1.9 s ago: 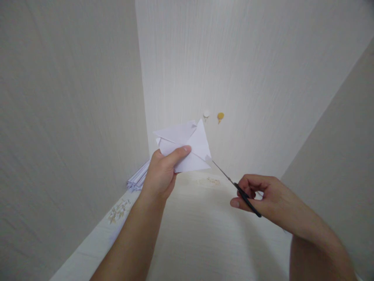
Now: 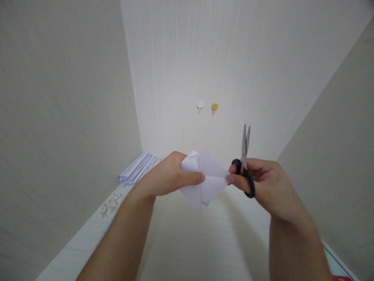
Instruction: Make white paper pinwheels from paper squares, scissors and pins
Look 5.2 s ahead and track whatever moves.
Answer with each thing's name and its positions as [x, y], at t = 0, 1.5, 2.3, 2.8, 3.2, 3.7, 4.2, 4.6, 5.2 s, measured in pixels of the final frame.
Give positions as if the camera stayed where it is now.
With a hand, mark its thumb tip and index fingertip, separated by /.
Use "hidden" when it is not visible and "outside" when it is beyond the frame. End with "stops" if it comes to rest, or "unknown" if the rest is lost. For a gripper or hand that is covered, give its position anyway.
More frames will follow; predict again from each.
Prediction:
white paper square with diagonal slits: [203, 180] [179, 137] [179, 137] [179, 138] [175, 138] [186, 142] [196, 148] [215, 169] [216, 180]
black-handled scissors: [244, 164] [226, 173] [227, 176] [227, 177] [222, 179] [236, 168] [253, 153] [263, 150] [248, 154]
left hand: [204, 178]/[202, 180] [186, 136]/[180, 126] [187, 137]/[180, 126] [185, 137]/[180, 128] [182, 139]/[177, 134] [190, 146]/[187, 144] [193, 151]/[191, 145] [209, 169]/[208, 164] [201, 169]/[211, 168]
right hand: [223, 182]/[228, 176] [215, 188]/[221, 192] [214, 187]/[233, 199] [215, 188]/[233, 200] [217, 189]/[224, 192] [229, 177]/[225, 181] [236, 162]/[235, 166] [233, 163]/[240, 161] [229, 170]/[228, 167]

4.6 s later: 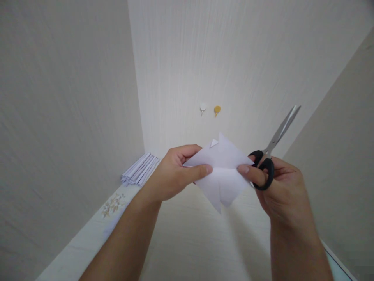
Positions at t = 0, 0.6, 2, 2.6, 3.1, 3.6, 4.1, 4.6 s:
white paper square with diagonal slits: [220, 170] [221, 181] [213, 152] [210, 153] [207, 150] [206, 147] stops
black-handled scissors: [268, 152] [253, 156] [251, 172] [244, 184] [241, 183] stops
left hand: [215, 169]/[212, 165] [206, 170]/[216, 169] [211, 152]/[206, 156] [210, 152]/[205, 149] [211, 150]/[206, 150] [210, 150]/[206, 153] [209, 151]/[205, 152] [210, 151]/[207, 150]
right hand: [237, 165]/[244, 163] [233, 171]/[233, 169] [237, 186]/[237, 187] [236, 202]/[241, 206] [232, 199]/[245, 210] [230, 201]/[242, 208] [230, 201]/[247, 210] [231, 204]/[243, 210]

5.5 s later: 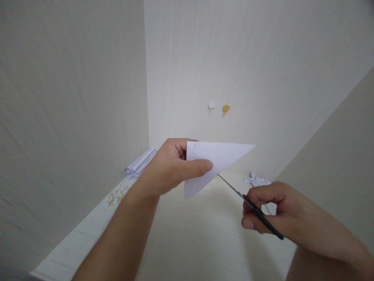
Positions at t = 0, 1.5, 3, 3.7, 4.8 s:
white paper square with diagonal slits: [210, 158] [210, 163] [210, 162] [192, 156] [168, 243]
black-handled scissors: [247, 201] [246, 203] [245, 203] [217, 193] hidden
left hand: [216, 167]/[214, 161] [212, 176]/[208, 171] [211, 174]/[208, 170] [198, 162]/[196, 158] [170, 241]/[167, 241]
right hand: [238, 225]/[253, 226] [238, 226]/[264, 229] [236, 225]/[267, 230] [213, 203]/[219, 209] unknown

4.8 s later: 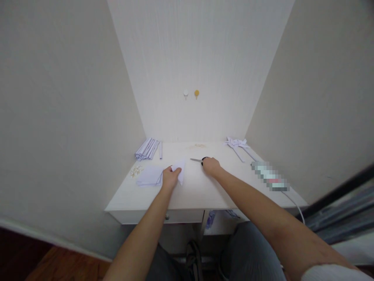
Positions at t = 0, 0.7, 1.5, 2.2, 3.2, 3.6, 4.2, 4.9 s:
white paper square with diagonal slits: [179, 171] [178, 173] [179, 170] [179, 167] [184, 172] [185, 172] [173, 175] [127, 187]
left hand: [180, 169]/[179, 171] [179, 173]/[179, 174] [179, 169]/[179, 171] [174, 161]/[180, 170] [182, 173]/[177, 164] [181, 172]/[179, 170] [169, 175]/[168, 174] [122, 188]/[122, 187]

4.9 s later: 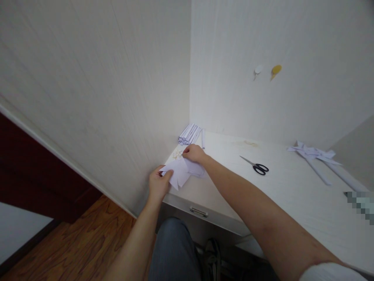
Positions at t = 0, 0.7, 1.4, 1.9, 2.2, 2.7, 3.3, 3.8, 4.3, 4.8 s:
white paper square with diagonal slits: [177, 172] [176, 170] [229, 121] [179, 147] [177, 157] [172, 165] [189, 154] [310, 112] [309, 130] [319, 123]
left hand: [173, 170]/[172, 169] [172, 168]/[170, 167] [227, 119]/[221, 116] [177, 144]/[173, 141] [173, 154]/[170, 152] [169, 162]/[166, 160] [184, 152]/[181, 150] [303, 104]/[291, 86] [319, 120]/[308, 120] [325, 109]/[315, 102]
right hand: [183, 155]/[184, 155] [183, 144]/[185, 147] [249, 126]/[245, 124] [190, 147]/[188, 145] [187, 145]/[182, 143] [184, 146]/[183, 145] [203, 134]/[202, 138] [335, 110]/[331, 118] [330, 118]/[322, 126] outside

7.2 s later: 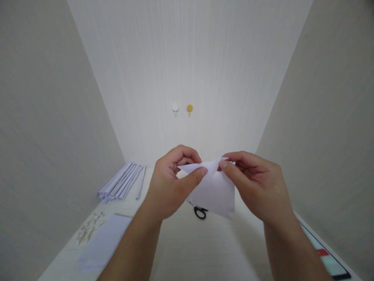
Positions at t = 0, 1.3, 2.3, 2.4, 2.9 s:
white paper square with diagonal slits: [213, 186] [212, 193] [212, 196] [213, 198] [216, 207]
left hand: [207, 169]/[199, 165] [205, 167]/[204, 168] [213, 174]/[209, 175] stops
right hand: [221, 162]/[219, 163] [231, 179]/[221, 177] [223, 175]/[223, 171] stops

